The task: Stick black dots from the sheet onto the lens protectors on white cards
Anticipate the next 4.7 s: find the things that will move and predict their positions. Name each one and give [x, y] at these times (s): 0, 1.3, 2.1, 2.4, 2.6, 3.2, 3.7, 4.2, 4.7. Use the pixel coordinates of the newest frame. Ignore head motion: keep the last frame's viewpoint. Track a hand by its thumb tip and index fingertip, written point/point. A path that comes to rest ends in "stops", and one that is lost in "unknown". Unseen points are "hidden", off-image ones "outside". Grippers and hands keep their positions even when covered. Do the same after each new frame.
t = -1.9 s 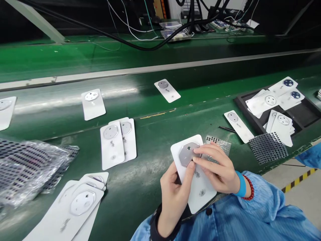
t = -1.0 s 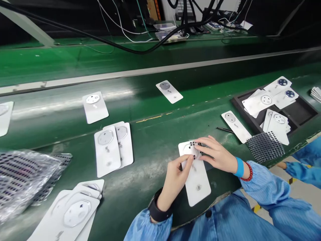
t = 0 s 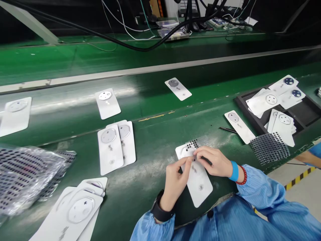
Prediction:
white card with lens protector: [195, 175] [194, 174] [191, 178] [202, 158] [291, 118] [286, 125] stops
clear sheet with few black dots: [200, 150] [212, 144] stops
sheet full of black dots: [269, 148] [269, 148] [269, 148] [269, 148] [269, 148] [272, 148] [285, 146] [217, 156] [193, 149]
left hand: [190, 160]/[193, 163] [189, 166]/[193, 161] [181, 163]/[181, 161] [203, 144]/[198, 142] [223, 132]/[218, 126] [251, 137]/[250, 129] [267, 143]/[266, 137] [212, 146]/[213, 147] [181, 143]/[183, 149]
right hand: [200, 158]/[198, 162] [200, 170]/[188, 164] [198, 173]/[192, 153] [219, 157]/[211, 154] [290, 121]/[278, 122] [280, 138]/[278, 141] [275, 135]/[272, 137] [216, 143]/[209, 146] [206, 146]/[202, 148]

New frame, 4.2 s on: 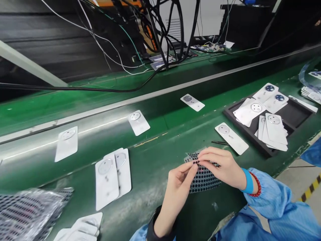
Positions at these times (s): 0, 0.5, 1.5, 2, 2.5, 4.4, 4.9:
white card with lens protector: [193, 102] [193, 102] [195, 92] [186, 165] [182, 185] hidden [130, 240]
sheet full of black dots: [203, 175] [184, 169] [157, 175] [157, 175] [157, 175] [170, 180] [168, 187]
left hand: [200, 164]/[203, 164] [173, 164]/[177, 169] [189, 89]/[188, 89] [182, 157]/[183, 158] [183, 173]/[185, 170] unknown
right hand: [202, 162]/[196, 165] [197, 164]/[193, 167] [211, 148]/[208, 148] [197, 159]/[192, 163] [198, 173]/[188, 176] [168, 181]/[169, 185] [169, 189]/[166, 193]

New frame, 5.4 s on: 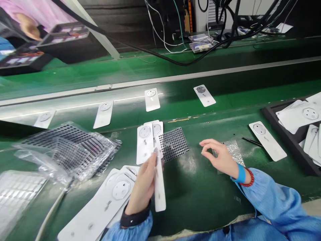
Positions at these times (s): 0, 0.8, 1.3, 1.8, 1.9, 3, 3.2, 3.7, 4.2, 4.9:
white card with lens protector: [188, 190] [214, 175] [209, 190] [230, 168] [239, 166] outside stops
white card with lens protector: [205, 95] [205, 95] [205, 95] [205, 95] [205, 95] [223, 89] [224, 90] [229, 88] [207, 105] [211, 166]
clear sheet with few black dots: [232, 154] [232, 154] [232, 154] [232, 154] [232, 154] [232, 154] [223, 152] [225, 149] [233, 148] [225, 170]
right hand: [203, 152]/[203, 156] [214, 164]/[206, 166] [219, 173]/[210, 157] [249, 166]/[232, 149] [258, 158]/[243, 145] [222, 152]/[220, 139] [223, 150]/[221, 144] [225, 147]/[222, 146] [230, 147]/[228, 144] [214, 160]/[210, 161]

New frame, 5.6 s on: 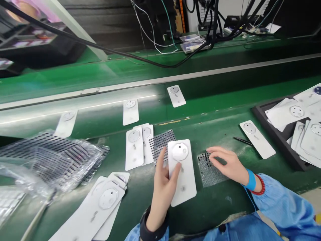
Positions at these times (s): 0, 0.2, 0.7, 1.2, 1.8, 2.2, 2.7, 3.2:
white card with lens protector: [182, 172] [198, 173] [203, 172] [179, 173] [202, 173] [202, 173] [202, 173] [205, 179]
left hand: [180, 161]/[169, 149] [198, 168]/[197, 160] [204, 171]/[203, 162] [180, 164]/[175, 160] [200, 162]/[202, 163] [203, 163]/[206, 164] [191, 158]/[193, 158] [205, 167]/[203, 160]
right hand: [211, 159]/[208, 161] [207, 165]/[202, 168] [211, 170]/[201, 165] [220, 162]/[210, 153] [216, 163]/[210, 157] [208, 162]/[205, 165] [210, 163]/[207, 166] [207, 159]/[203, 163]

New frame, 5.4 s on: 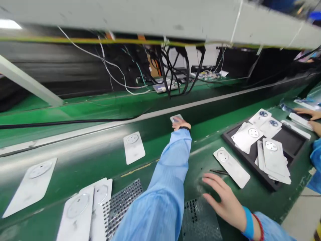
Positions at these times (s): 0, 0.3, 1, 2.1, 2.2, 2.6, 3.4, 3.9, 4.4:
white card with lens protector: hidden [184, 121] [181, 219] [181, 219] [181, 219] outside outside outside outside
clear sheet with few black dots: [201, 220] [201, 220] [196, 221] [196, 238] [195, 236] [185, 231] [194, 206] [194, 206] [191, 206]
right hand: [208, 192]/[204, 179] [202, 199]/[197, 189] [197, 220]/[190, 210] [184, 227]/[181, 232] [185, 226]/[183, 230] [192, 219]/[192, 227] [185, 220]/[180, 227] [187, 239]/[173, 228] [190, 201]/[184, 198]

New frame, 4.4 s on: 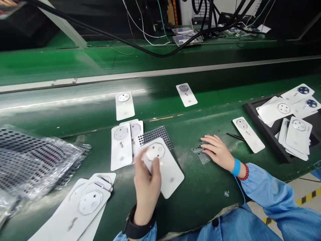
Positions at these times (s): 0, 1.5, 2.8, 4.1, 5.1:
white card with lens protector: [162, 167] [190, 173] [196, 177] [296, 134] [296, 134]
white card with lens protector: [187, 94] [187, 94] [187, 94] [214, 85] [198, 173]
clear sheet with few black dots: [204, 155] [220, 151] [220, 151] [220, 151] [212, 158]
left hand: [165, 159]/[157, 150] [187, 166]/[186, 159] [191, 157]/[190, 158] [219, 81]/[216, 77] [204, 164]/[206, 172]
right hand: [204, 151]/[199, 148] [206, 152]/[204, 155] [206, 169]/[208, 143] [226, 141]/[222, 135] [204, 165]/[199, 166]

